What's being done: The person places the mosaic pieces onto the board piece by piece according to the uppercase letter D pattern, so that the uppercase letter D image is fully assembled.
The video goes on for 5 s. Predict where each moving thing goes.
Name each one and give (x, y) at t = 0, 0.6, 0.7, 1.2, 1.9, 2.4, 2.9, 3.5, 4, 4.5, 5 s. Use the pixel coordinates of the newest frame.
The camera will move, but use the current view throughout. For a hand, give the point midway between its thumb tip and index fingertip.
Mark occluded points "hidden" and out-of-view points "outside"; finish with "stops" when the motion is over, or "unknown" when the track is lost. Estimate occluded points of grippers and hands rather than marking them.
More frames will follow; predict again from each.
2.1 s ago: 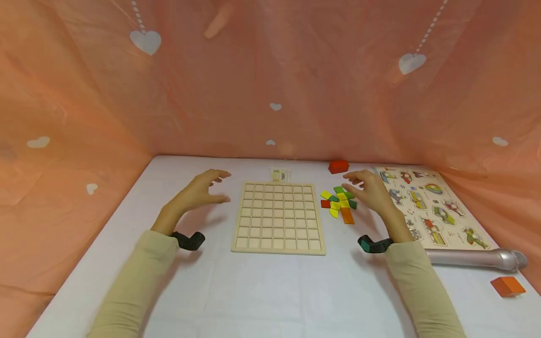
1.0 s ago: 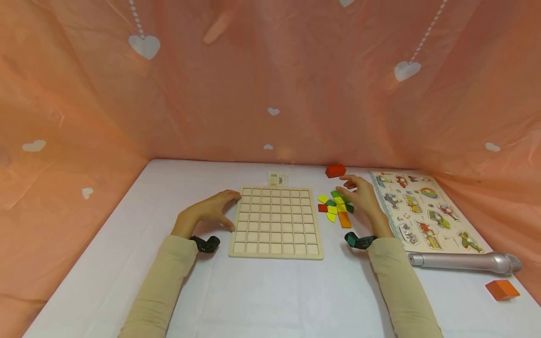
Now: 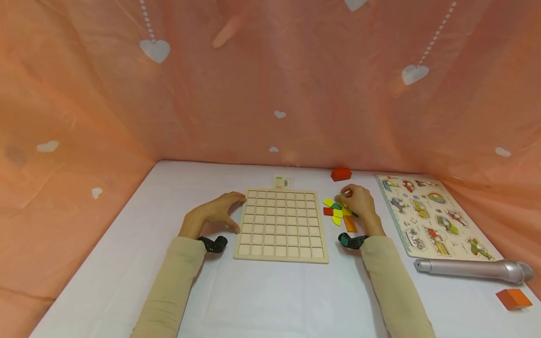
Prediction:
light green square tile: (342, 195) (339, 193) (333, 191) (278, 190) (262, 201) stops
right hand: (336, 195) (333, 194) (328, 191) (274, 191) (256, 200) (258, 196) (297, 185) (333, 187) (348, 196) (350, 201) (350, 200)

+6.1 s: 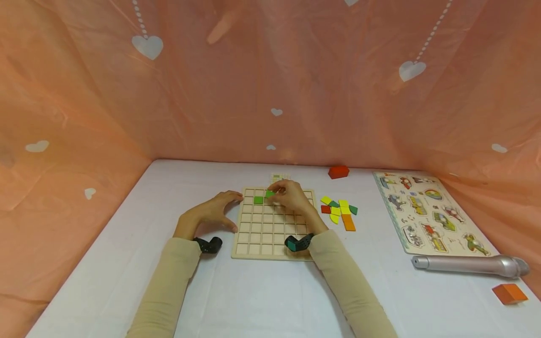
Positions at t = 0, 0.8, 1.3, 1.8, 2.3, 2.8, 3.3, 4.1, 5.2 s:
yellow quarter-circle tile: (326, 200) (326, 200) (326, 200) (326, 200) (326, 198) (318, 192) (289, 192) (278, 201) (279, 201)
right hand: (265, 195) (265, 199) (298, 186) (320, 195) (320, 199) (312, 193) (285, 192) (274, 201) (316, 191)

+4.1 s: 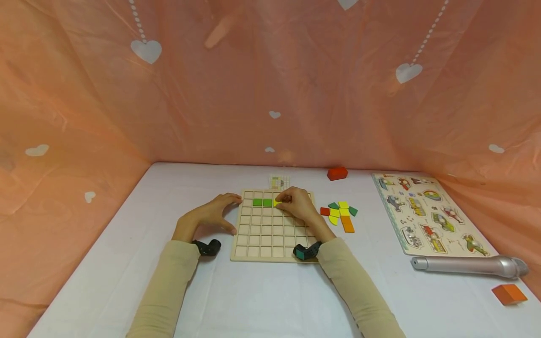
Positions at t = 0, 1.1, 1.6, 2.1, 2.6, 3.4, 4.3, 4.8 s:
dark green quarter-circle tile: (333, 206) (333, 206) (333, 206) (332, 200) (330, 199) (293, 201) (288, 211) (288, 212)
right hand: (273, 203) (315, 192) (329, 205) (325, 201) (325, 201) (288, 203) (282, 212) (285, 211)

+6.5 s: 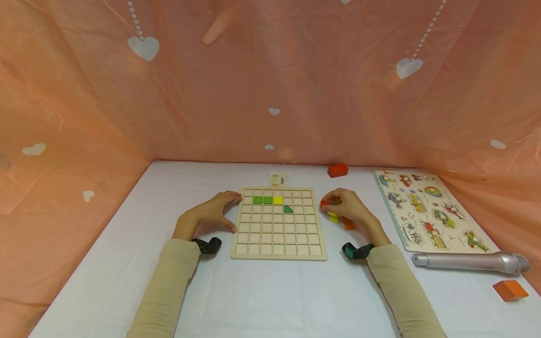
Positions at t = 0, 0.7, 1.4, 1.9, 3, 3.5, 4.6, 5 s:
red square tile: (324, 203) (295, 204) (287, 217) stops
right hand: (319, 206) (289, 207) (284, 217) (285, 218) (345, 192) (349, 209) stops

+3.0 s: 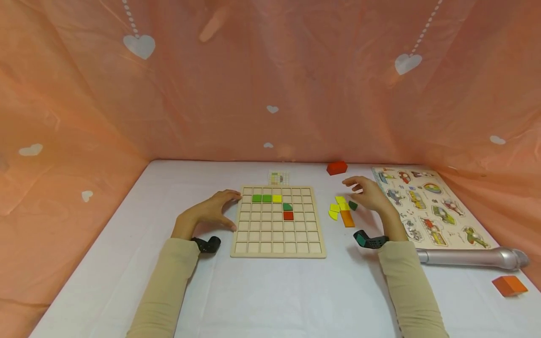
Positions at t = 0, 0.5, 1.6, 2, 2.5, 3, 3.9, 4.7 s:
dark green quarter-circle tile: (353, 206) (354, 205) (354, 206) (352, 206) (344, 197) (294, 210) (287, 226) (288, 225)
right hand: (344, 190) (349, 206) (351, 208) (349, 209) (338, 200) (289, 214) (283, 225) (304, 207)

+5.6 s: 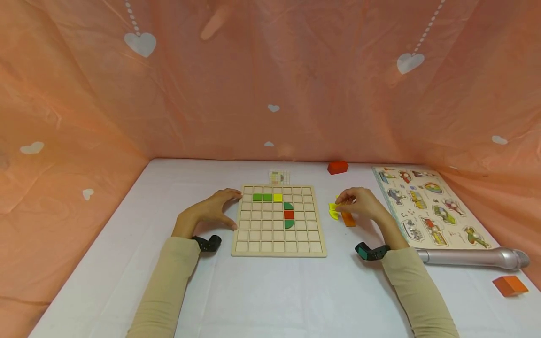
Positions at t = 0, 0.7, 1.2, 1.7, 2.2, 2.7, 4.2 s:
yellow quarter-circle tile: (334, 214) (332, 213) (313, 209) (282, 230) (278, 236) stops
right hand: (334, 207) (327, 215) (306, 212) (274, 233) (273, 237) (275, 232) (338, 203)

